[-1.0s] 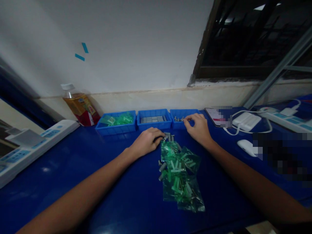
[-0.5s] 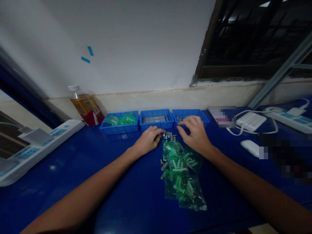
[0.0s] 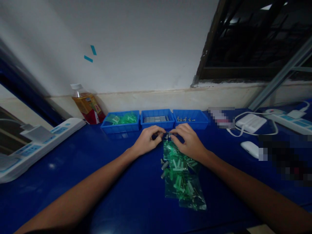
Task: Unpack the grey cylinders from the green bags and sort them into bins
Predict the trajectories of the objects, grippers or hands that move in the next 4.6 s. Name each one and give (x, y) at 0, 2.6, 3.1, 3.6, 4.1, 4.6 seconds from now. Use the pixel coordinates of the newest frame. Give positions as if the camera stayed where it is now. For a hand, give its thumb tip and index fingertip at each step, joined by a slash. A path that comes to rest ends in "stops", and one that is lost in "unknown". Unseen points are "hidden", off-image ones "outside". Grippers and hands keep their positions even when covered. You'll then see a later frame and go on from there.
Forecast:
small metal screw: hidden hidden (169, 135) (167, 135) (186, 119) hidden

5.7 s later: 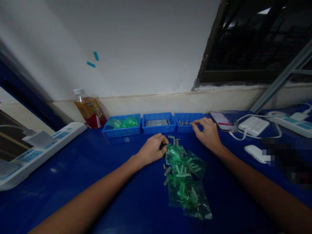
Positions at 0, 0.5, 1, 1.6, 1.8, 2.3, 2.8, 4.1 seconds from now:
green plastic parts bag: (175, 154) (175, 154) (175, 154) (175, 154) (175, 154) (175, 155) (173, 146) hidden
small metal screw: hidden (170, 138) (171, 141) (172, 141) (172, 141) (192, 124) (192, 123) hidden
left hand: (164, 147)/(168, 146) (169, 141)/(169, 136) (171, 144)/(171, 139) (171, 144)/(172, 143) (171, 144)/(172, 145) (172, 149)/(170, 147) (168, 138)/(164, 139) unknown
right hand: (192, 125)/(192, 126) (175, 144)/(172, 141) (175, 146)/(172, 144) (175, 145)/(174, 140) (176, 145)/(173, 143) (194, 124)/(195, 126) (193, 123)/(194, 126) (176, 150)/(172, 147)

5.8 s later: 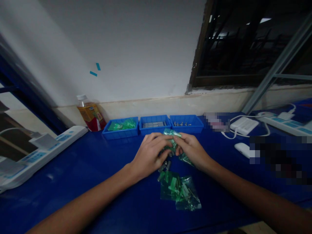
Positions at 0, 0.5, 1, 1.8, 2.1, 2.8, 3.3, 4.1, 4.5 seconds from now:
green plastic parts bag: (172, 137) (160, 130) (113, 125) hidden hidden hidden hidden hidden hidden
green plastic parts bag: (170, 187) (170, 187) (169, 190) (169, 148) (166, 135) (150, 128) (113, 124) (119, 125) (119, 126)
green plastic parts bag: (187, 194) (187, 194) (187, 194) (187, 194) (187, 194) (187, 194) (180, 187) (179, 176) (173, 157)
left hand: (169, 152)/(172, 149) (152, 127)/(151, 129) (114, 125)/(113, 123) (167, 137)/(169, 157) (165, 138)/(165, 139) (147, 125)/(145, 130) (115, 122)/(110, 118) (117, 127)/(118, 125) (120, 128)/(121, 126)
right hand: (172, 136)/(172, 145) (171, 147)/(164, 139) (164, 207)/(153, 182) (174, 150)/(175, 154) (169, 151)/(168, 147) (170, 151)/(162, 141) (182, 196)/(160, 177) (182, 180)/(164, 161) (171, 158)/(171, 149)

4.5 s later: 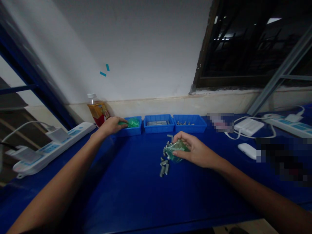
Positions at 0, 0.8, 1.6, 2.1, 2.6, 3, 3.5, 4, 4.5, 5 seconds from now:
green plastic parts bag: (176, 151) (176, 142) (173, 141) (160, 127) (127, 121) hidden hidden hidden hidden hidden
green plastic parts bag: (185, 149) (185, 149) (185, 149) (186, 150) (187, 151) (188, 152) (185, 152) (178, 136) (162, 145) (156, 148)
left hand: (126, 125)/(127, 123) (154, 119)/(156, 129) (171, 153)/(181, 150) (153, 125)/(155, 124) (131, 116)/(130, 114) (139, 116)/(139, 108) (165, 168)/(166, 148) (159, 146)/(160, 145) (156, 151)/(162, 144) (151, 140)/(152, 145)
right hand: (174, 153)/(174, 145) (180, 145)/(175, 146) (174, 139)/(175, 140) (172, 150)/(167, 146) (172, 143)/(171, 144) (185, 158)/(180, 133) (185, 156)/(182, 139) (178, 137)/(182, 139) (163, 138)/(161, 148) (165, 149)/(154, 143)

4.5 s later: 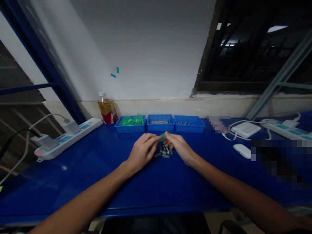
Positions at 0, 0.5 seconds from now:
left hand: (157, 144)/(163, 138) (154, 134)/(154, 139)
right hand: (164, 133)/(162, 142) (166, 143)/(156, 138)

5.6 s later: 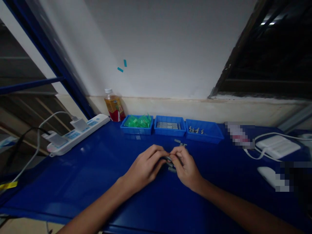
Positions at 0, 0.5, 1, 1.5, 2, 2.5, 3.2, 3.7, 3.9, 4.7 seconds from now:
grey cylinder: (168, 158) (170, 149) (166, 144) (160, 124) hidden hidden hidden hidden hidden hidden
small metal screw: hidden hidden hidden hidden hidden (170, 154) (167, 157) (171, 153) (173, 155) (195, 129)
left hand: (164, 161)/(169, 156) (166, 146)/(168, 151) (162, 143)/(164, 146) (165, 163)/(170, 156) (164, 157)/(164, 158) (171, 153)/(167, 156) (167, 158)/(165, 153) (171, 156)/(170, 156) (171, 157)/(170, 157) (167, 151)/(168, 153)
right hand: (172, 156)/(171, 157) (172, 151)/(171, 149) (168, 147)/(167, 144) (159, 122)/(163, 123) (176, 152)/(175, 150) (171, 160)/(171, 159) (170, 160)/(167, 158) (174, 156)/(174, 160) (174, 158)/(172, 161) (196, 130)/(197, 129)

